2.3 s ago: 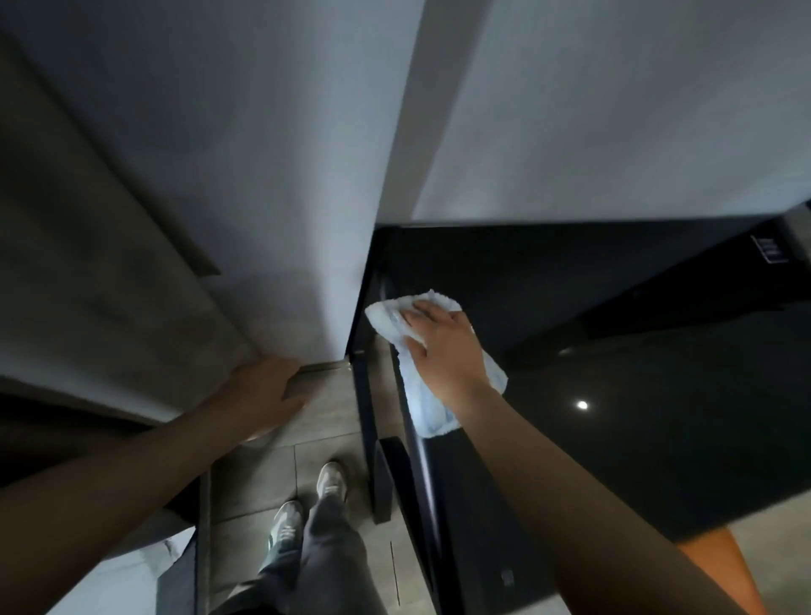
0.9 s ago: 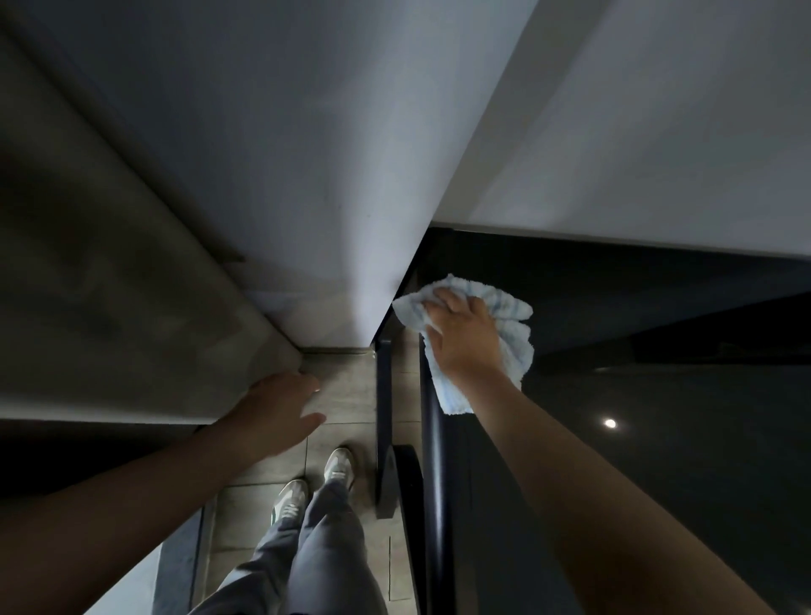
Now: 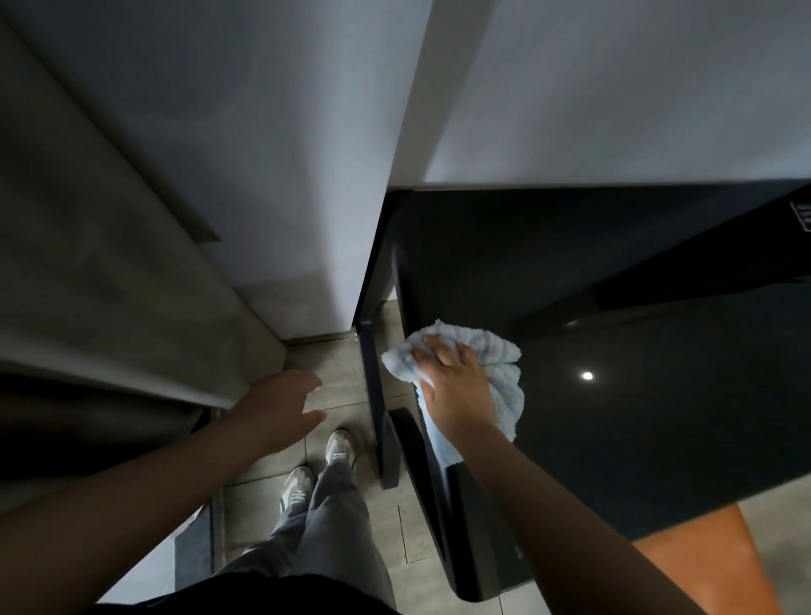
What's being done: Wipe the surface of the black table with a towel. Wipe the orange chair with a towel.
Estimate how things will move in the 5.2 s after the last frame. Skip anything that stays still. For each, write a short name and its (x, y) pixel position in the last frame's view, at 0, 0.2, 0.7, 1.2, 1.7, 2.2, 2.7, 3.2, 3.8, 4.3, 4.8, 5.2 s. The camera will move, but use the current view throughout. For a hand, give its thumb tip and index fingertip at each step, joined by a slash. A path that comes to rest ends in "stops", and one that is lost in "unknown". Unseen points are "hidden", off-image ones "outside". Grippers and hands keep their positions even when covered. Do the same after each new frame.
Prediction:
light blue striped towel: (459, 383) (463, 403) (475, 462) (492, 539) (506, 595) outside outside outside outside outside outside outside
left hand: (331, 402)/(326, 367) (327, 416)/(324, 380) (345, 445)/(345, 404) (382, 501)/(380, 457) (400, 544)/(398, 496) (445, 593)/(443, 538) outside outside outside outside outside (722, 613)/(734, 590)
right hand: (424, 380)/(417, 352) (427, 400)/(420, 371) (434, 457)/(428, 427) (448, 541)/(447, 509) (461, 598)/(458, 558) outside outside outside outside outside outside outside

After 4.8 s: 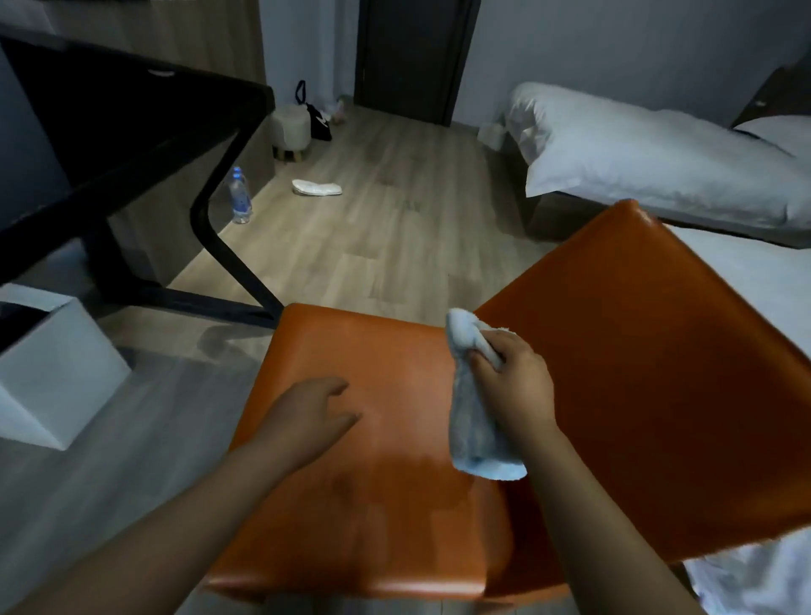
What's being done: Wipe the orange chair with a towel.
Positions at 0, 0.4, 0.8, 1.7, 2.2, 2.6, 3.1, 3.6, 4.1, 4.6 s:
light blue striped towel: (476, 399) (462, 396) (455, 377) (453, 368) (390, 354) (368, 351) (325, 341) (321, 345) (442, 410) (474, 437)
left hand: (361, 406)/(347, 373) (346, 407)/(334, 372) (328, 406)/(311, 377) (336, 405)/(313, 369) (328, 404)/(309, 369) (285, 415)/(265, 371) (279, 416)/(262, 374) (281, 416)/(264, 377) (284, 416)/(262, 381) (283, 418)/(262, 385)
right hand: (480, 350)/(466, 345) (467, 360)/(463, 355) (462, 340)/(464, 325) (444, 331)/(453, 331) (368, 332)/(378, 332) (339, 338)/(357, 353) (280, 310)/(324, 320) (299, 311)/(291, 306) (438, 363)/(430, 366) (469, 393)/(468, 388)

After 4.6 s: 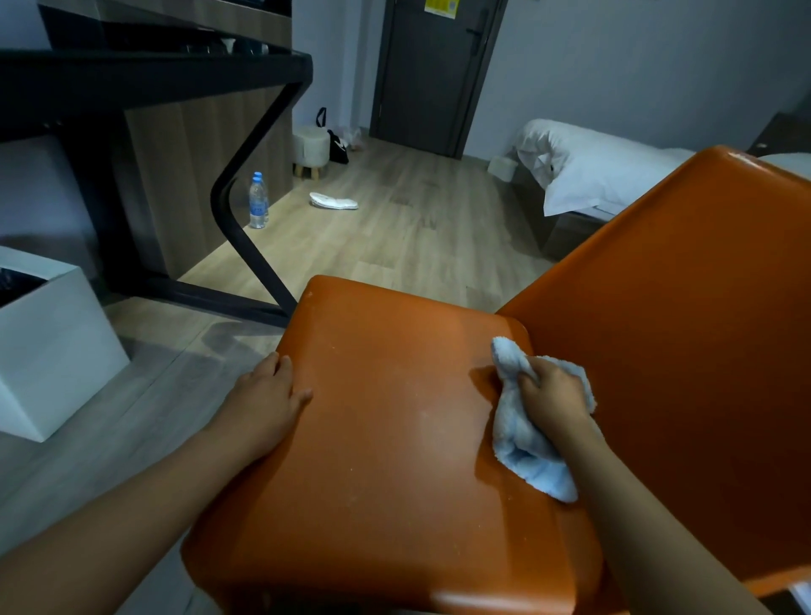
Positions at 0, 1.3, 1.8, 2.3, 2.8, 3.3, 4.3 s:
light blue striped towel: (535, 421) (472, 402) (406, 380) (357, 369) (374, 379) (529, 451) (544, 509)
left hand: (313, 380)/(288, 344) (309, 379)/(285, 343) (308, 378)/(285, 341) (272, 406)/(261, 368) (286, 441)/(260, 399) (282, 443)/(256, 410) (282, 440)/(250, 403)
right hand: (530, 366)/(524, 365) (445, 358)/(442, 357) (382, 343)/(378, 343) (328, 332)/(324, 331) (352, 331)/(338, 319) (512, 368)/(492, 366) (521, 449)/(520, 431)

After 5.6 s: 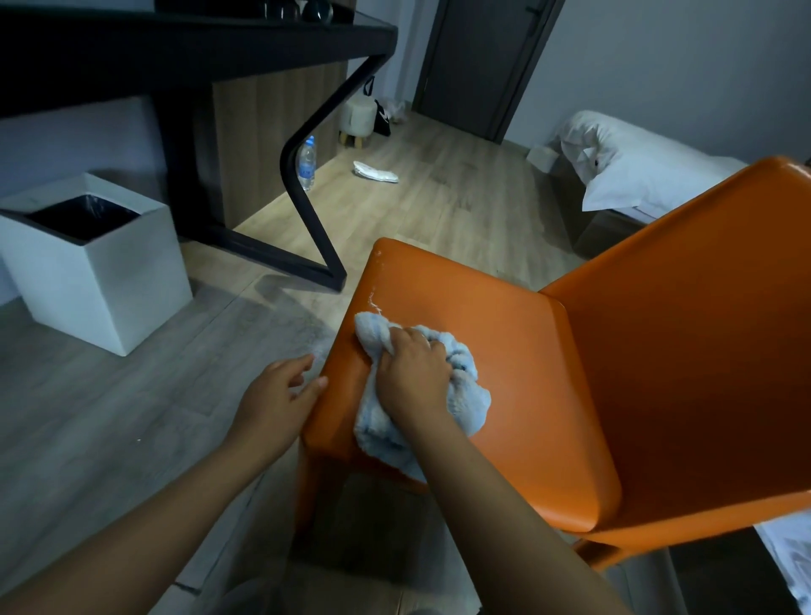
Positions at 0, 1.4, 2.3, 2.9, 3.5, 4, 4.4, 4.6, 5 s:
light blue striped towel: (416, 393) (598, 526) (520, 509) (407, 474) (328, 474) (359, 475) (368, 470) (370, 461) (378, 330)
left hand: (323, 374)/(312, 349) (371, 466)/(334, 380) (357, 469)/(325, 378) (320, 461)/(311, 397) (270, 455)/(257, 390) (369, 504)/(357, 395) (362, 485)/(364, 408) (356, 462)/(355, 416) (380, 310)/(368, 297)
right hand: (395, 348)/(391, 342) (606, 457)/(578, 441) (507, 462)/(517, 437) (383, 428)/(398, 400) (355, 414)/(361, 374) (444, 410)/(433, 380) (468, 402)/(468, 382) (444, 379)/(448, 357) (449, 379)/(449, 359)

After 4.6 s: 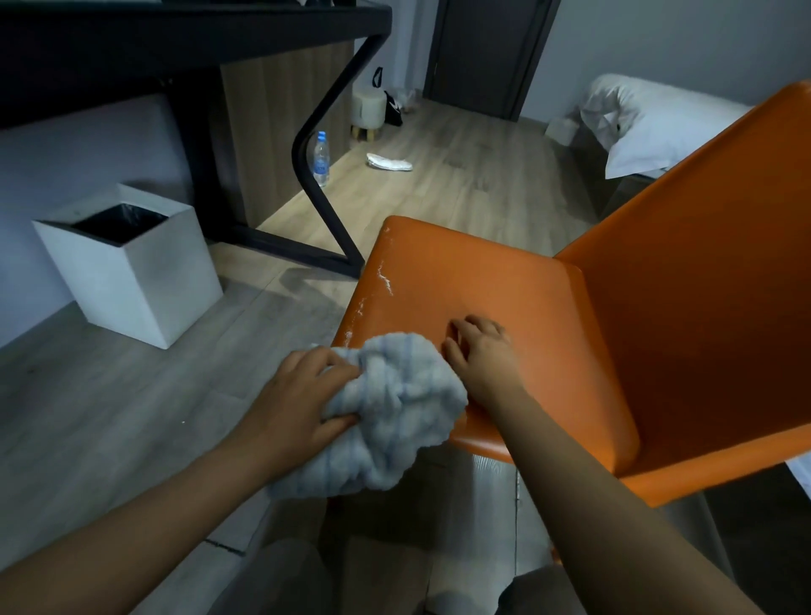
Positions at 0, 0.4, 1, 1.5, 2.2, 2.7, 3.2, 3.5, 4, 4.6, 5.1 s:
light blue striped towel: (378, 412) (380, 292) (403, 238) (406, 243) (393, 258) (379, 293) (360, 336) (343, 362) (314, 390) (296, 343) (329, 386)
left hand: (364, 412)/(363, 373) (381, 274)/(368, 262) (399, 218)/(379, 188) (422, 233)/(409, 227) (406, 250)/(396, 259) (390, 284)/(379, 262) (370, 326)/(360, 293) (356, 350)/(352, 317) (334, 368)/(335, 352) (303, 323)/(299, 293) (339, 371)/(332, 343)

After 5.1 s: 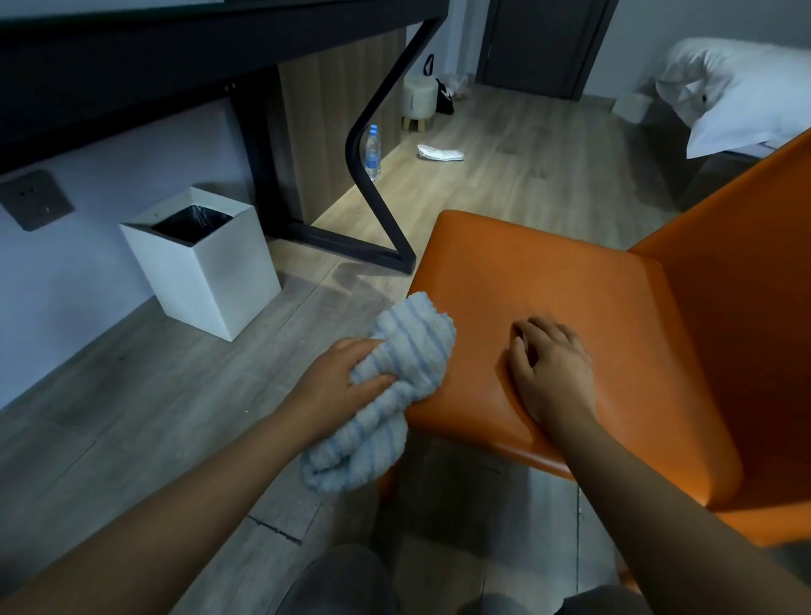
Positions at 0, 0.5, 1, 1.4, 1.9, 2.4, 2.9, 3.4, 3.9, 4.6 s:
light blue striped towel: (384, 391) (375, 364) (450, 385) (515, 433) (646, 385) outside hidden hidden outside outside
left hand: (395, 376)/(387, 345) (388, 333)/(384, 312) (473, 359)/(477, 317) (564, 415)/(574, 344) (655, 366)/(669, 314) outside unknown
right hand: (518, 338)/(519, 322) (513, 340)/(518, 323) (526, 371)/(538, 305) (602, 391)/(618, 384) (691, 404)/(723, 281) unknown

